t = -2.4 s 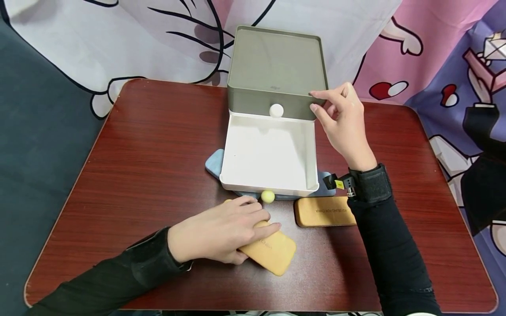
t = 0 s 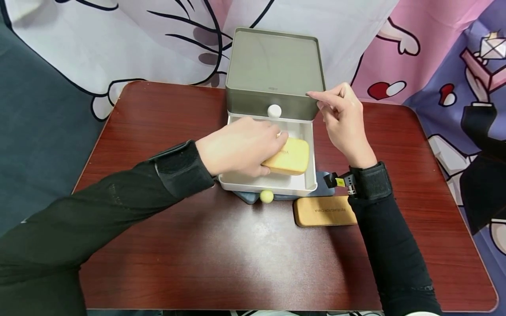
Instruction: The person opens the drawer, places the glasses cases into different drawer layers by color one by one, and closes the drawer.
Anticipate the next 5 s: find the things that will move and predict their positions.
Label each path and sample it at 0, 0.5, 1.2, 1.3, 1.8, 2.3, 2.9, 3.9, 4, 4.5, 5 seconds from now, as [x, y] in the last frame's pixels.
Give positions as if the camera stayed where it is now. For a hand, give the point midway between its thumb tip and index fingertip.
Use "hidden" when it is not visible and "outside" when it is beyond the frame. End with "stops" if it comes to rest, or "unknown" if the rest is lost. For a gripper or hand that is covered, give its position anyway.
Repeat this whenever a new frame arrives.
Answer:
yellow glasses case: [272, 154] [272, 148] [271, 146] [272, 146] [273, 144] [274, 141] stops
left hand: [266, 156] [271, 149] [270, 149] [267, 150] [270, 148] [272, 142] [274, 137] [273, 140] [273, 141] [272, 156] [272, 170]
right hand: [309, 97] [311, 96] [316, 118] [312, 127] [307, 144] [307, 144] [307, 145] [308, 146] [308, 146] [308, 148] [310, 161]

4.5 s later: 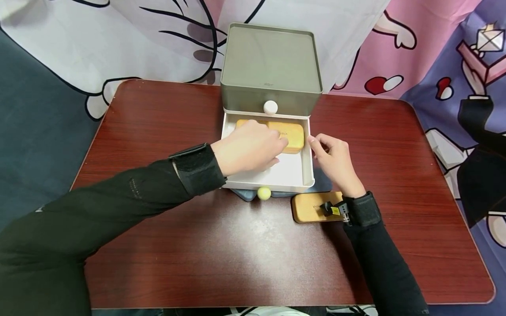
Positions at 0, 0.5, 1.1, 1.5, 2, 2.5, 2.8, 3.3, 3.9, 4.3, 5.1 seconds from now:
left hand: [268, 154] [268, 167] [295, 214] [289, 229] [292, 222] [293, 218] [294, 218] [293, 219] [294, 220] [298, 225] [301, 226]
right hand: [305, 145] [307, 158] [325, 178] [331, 190] [329, 204] [329, 208] [329, 208] [330, 208] [328, 211] [326, 213] [326, 215]

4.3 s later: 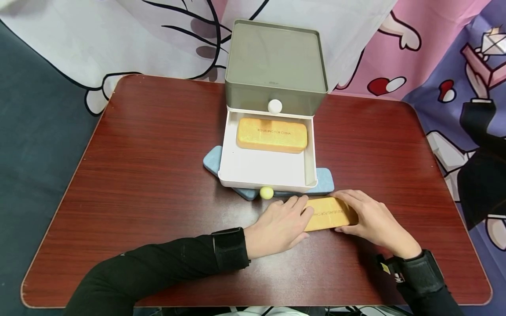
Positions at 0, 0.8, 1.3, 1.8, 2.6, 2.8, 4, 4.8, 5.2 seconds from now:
yellow glasses case: [326, 214] [325, 217] [327, 215] [326, 212] [322, 203] [320, 199] [308, 184] [299, 177] [294, 174]
left hand: [300, 225] [304, 226] [305, 223] [304, 219] [300, 208] [297, 203] [291, 190] [281, 183] [275, 180]
right hand: [328, 213] [328, 215] [329, 214] [331, 212] [329, 205] [328, 201] [317, 184] [308, 177] [303, 174]

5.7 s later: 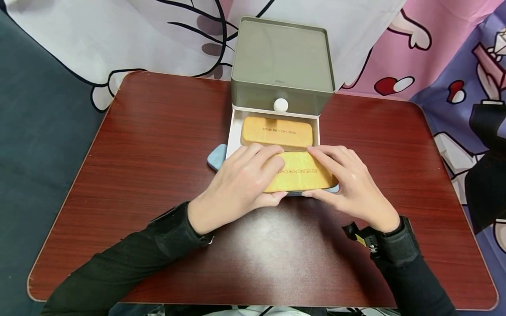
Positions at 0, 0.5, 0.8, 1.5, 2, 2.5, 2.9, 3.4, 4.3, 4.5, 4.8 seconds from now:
yellow glasses case: [295, 172] [288, 168] [287, 165] [281, 159] [280, 158] [278, 158] stops
left hand: [273, 178] [269, 175] [268, 173] [266, 164] [263, 163] [262, 163] [261, 163] stops
right hand: [301, 171] [296, 168] [293, 166] [288, 160] [285, 160] [284, 160] [283, 160] stops

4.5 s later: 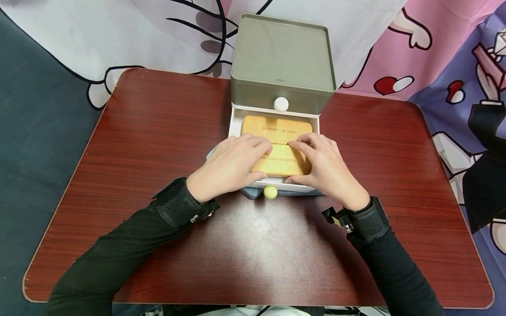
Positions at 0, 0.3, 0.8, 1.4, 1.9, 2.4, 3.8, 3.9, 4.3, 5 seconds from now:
left hand: [260, 166] [260, 167] [258, 167] [257, 168] [257, 168] [261, 167] [231, 154] [230, 155] [233, 154] [233, 143]
right hand: [282, 163] [282, 164] [282, 165] [282, 166] [283, 164] [286, 171] [307, 168] [307, 168] [309, 165] [309, 156]

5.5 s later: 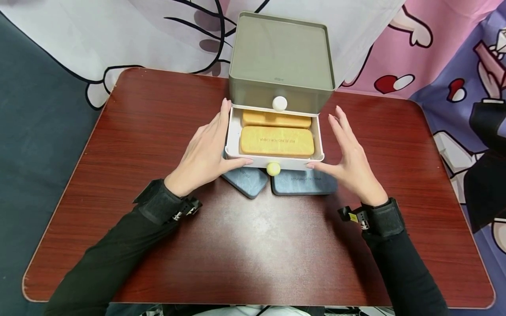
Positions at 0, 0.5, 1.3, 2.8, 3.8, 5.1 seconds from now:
white drawer with yellow-green knob: [274, 134] [274, 131] [274, 126] [274, 120] stops
left hand: [233, 132] [232, 126] [233, 117] [235, 108] [233, 104] [232, 103]
right hand: [314, 143] [312, 136] [311, 126] [308, 116] [309, 111] [311, 112]

